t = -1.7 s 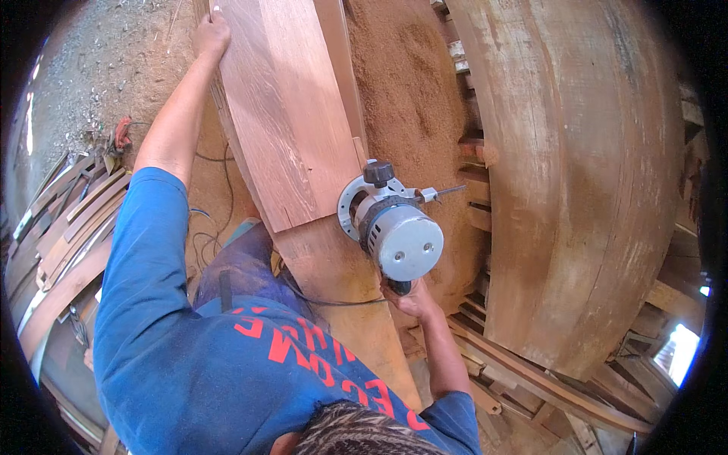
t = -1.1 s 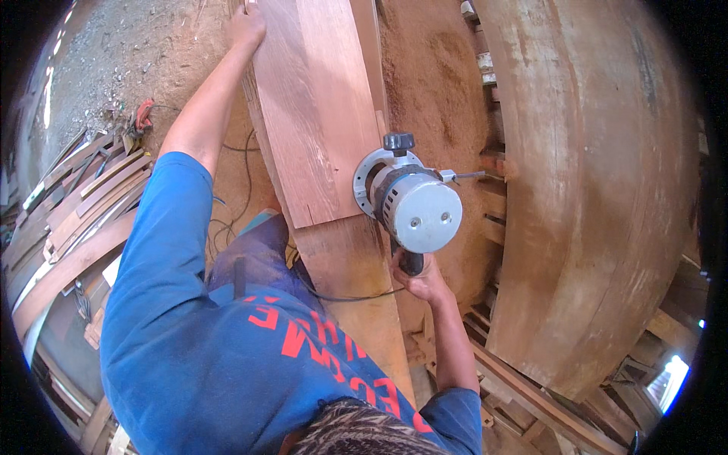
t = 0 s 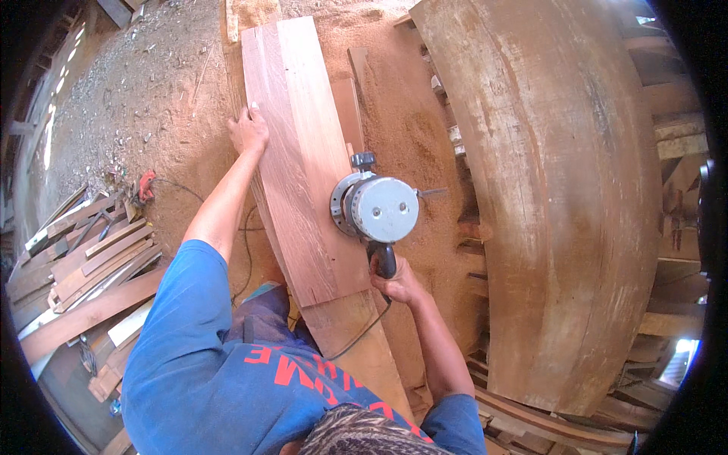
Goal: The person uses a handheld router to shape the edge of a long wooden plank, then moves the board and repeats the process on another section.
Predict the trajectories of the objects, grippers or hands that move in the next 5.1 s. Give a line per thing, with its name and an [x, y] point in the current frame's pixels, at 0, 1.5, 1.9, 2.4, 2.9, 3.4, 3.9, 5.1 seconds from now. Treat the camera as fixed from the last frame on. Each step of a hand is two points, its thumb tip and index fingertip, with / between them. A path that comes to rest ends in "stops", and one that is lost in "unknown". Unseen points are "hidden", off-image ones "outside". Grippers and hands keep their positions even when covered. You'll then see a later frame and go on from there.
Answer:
handheld electric router: [374, 208] [363, 184] [353, 175] [352, 166] [348, 154] [339, 127] [362, 138] [302, 439]
wide grooved wooden board: [301, 165] [315, 228] [309, 228] [310, 239] [304, 242] [299, 239] [299, 226] [296, 262]
left hand: [253, 108]/[244, 107] [275, 197]/[265, 192] [279, 211]/[268, 201] [276, 219]/[267, 207] [273, 229]/[263, 216] [271, 232]/[260, 219] [270, 230]/[259, 218] [317, 245]/[322, 231]
right hand: [372, 280]/[377, 275] [352, 250]/[356, 242] [344, 235]/[348, 228] [340, 229]/[344, 222] [335, 216]/[338, 207] [329, 186]/[333, 175] [352, 167]/[360, 158] [285, 444]/[290, 443]

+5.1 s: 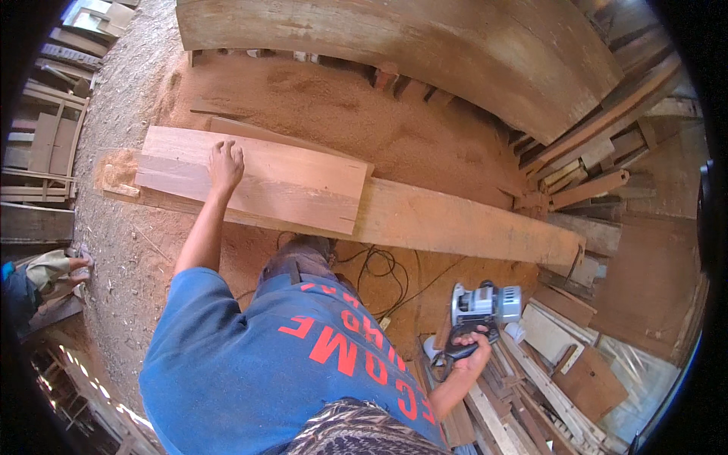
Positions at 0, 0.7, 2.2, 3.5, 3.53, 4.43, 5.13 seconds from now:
handheld electric router: [485, 307] [373, 270] [363, 237] [357, 259] [356, 259] [340, 295] [356, 291]
wide grooved wooden board: [253, 179] [283, 123] [267, 131] [287, 108] [289, 105] [312, 121] [299, 140]
left hand: [239, 149]/[232, 141] [295, 75]/[283, 80] [278, 114]/[269, 100] [300, 89]/[293, 77] [301, 86]/[294, 74] [319, 114]/[316, 104] [298, 124]/[298, 120]
right hand: [475, 333]/[481, 326] [387, 284]/[389, 279] [370, 252]/[375, 250] [363, 266]/[363, 265] [362, 268]/[362, 268] [344, 304]/[340, 304] [365, 301]/[361, 299]

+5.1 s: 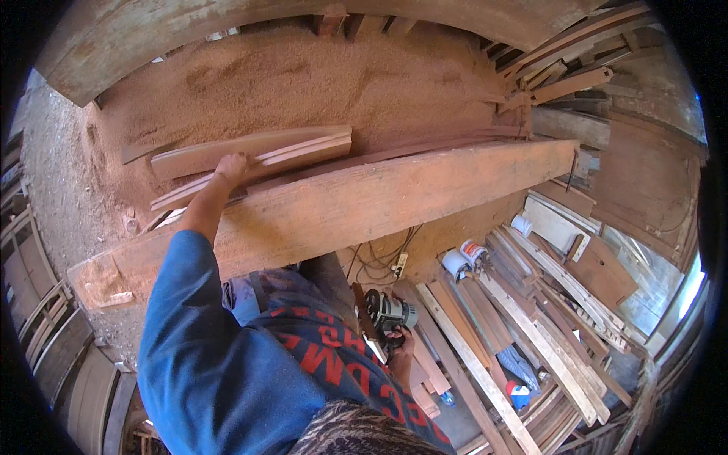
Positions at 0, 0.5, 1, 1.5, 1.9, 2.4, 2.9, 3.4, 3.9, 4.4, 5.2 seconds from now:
handheld electric router: [389, 313] [385, 311] [391, 306] [411, 237] [420, 210] [405, 220] stops
wide grooved wooden board: [256, 167] [251, 167] [259, 157] [256, 154] [256, 154] [256, 154] [256, 154] [242, 166] [252, 175] [254, 170] [346, 253]
left hand: [249, 165]/[246, 157] [256, 161]/[255, 149] [296, 152]/[290, 143] [365, 163]/[351, 152] [350, 161]/[330, 151] [371, 170]/[359, 161] [328, 180]/[314, 159] [172, 196]/[164, 194] [176, 199]/[165, 197] [177, 202]/[168, 197] [198, 155]/[205, 88]
right hand: [403, 326]/[400, 326] [398, 321]/[395, 321] [402, 316]/[399, 315] [416, 247]/[416, 248] [421, 219]/[420, 218] [398, 237]/[397, 237] [448, 215]/[449, 209] [245, 148]/[243, 129] [268, 159]/[262, 145] [253, 167]/[247, 159] [383, 374]/[405, 373]

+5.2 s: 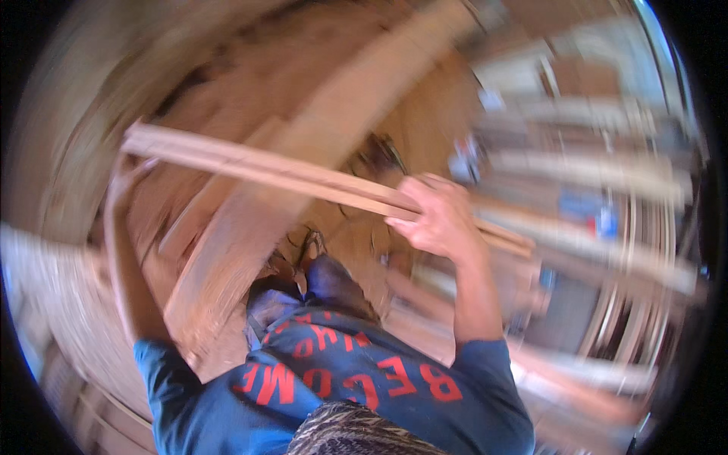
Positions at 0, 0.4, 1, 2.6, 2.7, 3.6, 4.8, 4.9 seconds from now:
wide grooved wooden board: [324, 185] [356, 277] [372, 287] [426, 337] stops
narrow grooved wooden board: [210, 196] hidden hidden hidden hidden [236, 199] [296, 50] [389, 43]
left hand: [157, 166]/[143, 131] [340, 205]/[345, 179] [451, 320]/[460, 321] [319, 225]/[315, 212] [306, 202]/[300, 191] [238, 182]/[232, 167] [260, 112]/[255, 97] [343, 109]/[343, 87]
right hand: [392, 220]/[407, 200] [406, 307]/[411, 298] [396, 337]/[405, 332] [369, 330]/[370, 329] [353, 329]/[352, 323] [394, 304]/[394, 301] [413, 279]/[414, 272] [450, 276]/[454, 266]

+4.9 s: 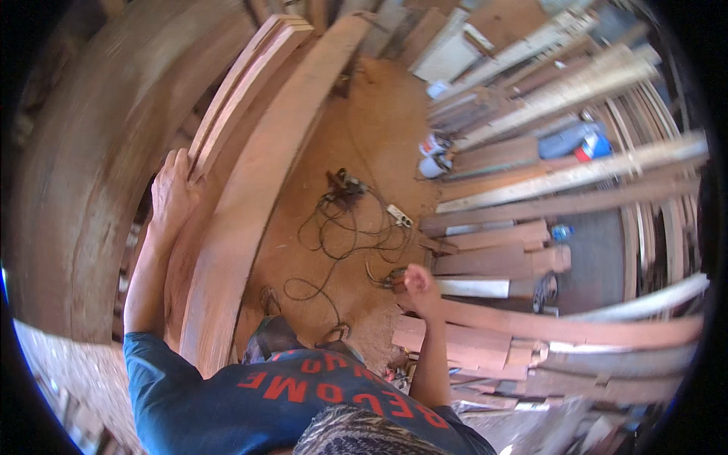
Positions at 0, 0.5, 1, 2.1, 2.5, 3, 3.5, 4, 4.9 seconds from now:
narrow grooved wooden board: [233, 105] [489, 275] [412, 339] [456, 352] stops
long wooden plank: [557, 328] [557, 328] [557, 328] [557, 328] [557, 328] [651, 353] [629, 371] [630, 345] [596, 223]
left hand: [198, 177]/[187, 164] [468, 287]/[478, 274] [423, 310]/[433, 296] [296, 300]/[293, 299] [426, 265]/[427, 261] [583, 349]/[604, 321] [586, 333]/[606, 312] [594, 305]/[618, 282] [619, 246]/[610, 248]
right hand: [408, 280]/[410, 269] [572, 333]/[602, 310] [477, 364]/[487, 361] [429, 371]/[430, 371] [534, 356]/[537, 360] [450, 368]/[447, 371] [358, 411]/[354, 412] [417, 387]/[412, 387] [485, 315]/[500, 306]

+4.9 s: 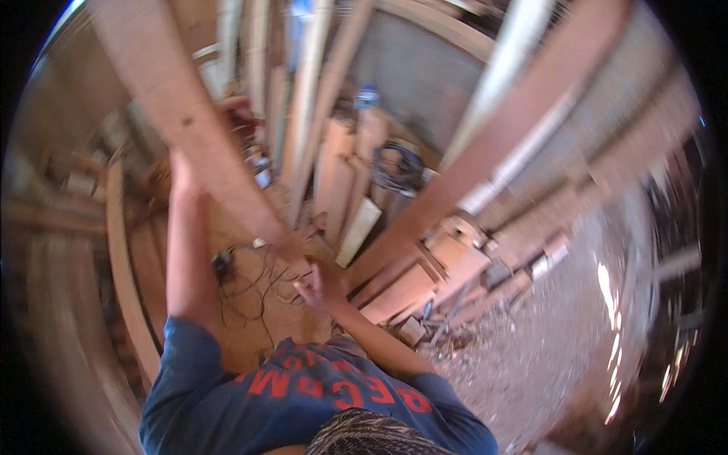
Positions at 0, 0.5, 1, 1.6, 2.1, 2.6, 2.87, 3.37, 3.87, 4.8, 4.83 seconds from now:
long wooden plank: [193, 131] [114, 277] outside [235, 429] [192, 412] [182, 412] [178, 414] [177, 399] [160, 341] [135, 298] [135, 296]
left hand: [208, 106]/[244, 103] [96, 284]/[117, 277] outside outside outside outside/[222, 449] outside outside [204, 425]/[201, 427] [139, 292]/[125, 293] [139, 293]/[124, 293]
right hand: [299, 285]/[312, 259] [278, 320]/[279, 299] [251, 396]/[239, 383] [211, 399]/[207, 400] [155, 354]/[150, 357] [140, 345]/[137, 348] [144, 346]/[141, 350] [159, 361]/[159, 364] [147, 331]/[145, 336] [225, 286]/[224, 284] [226, 282]/[225, 281]

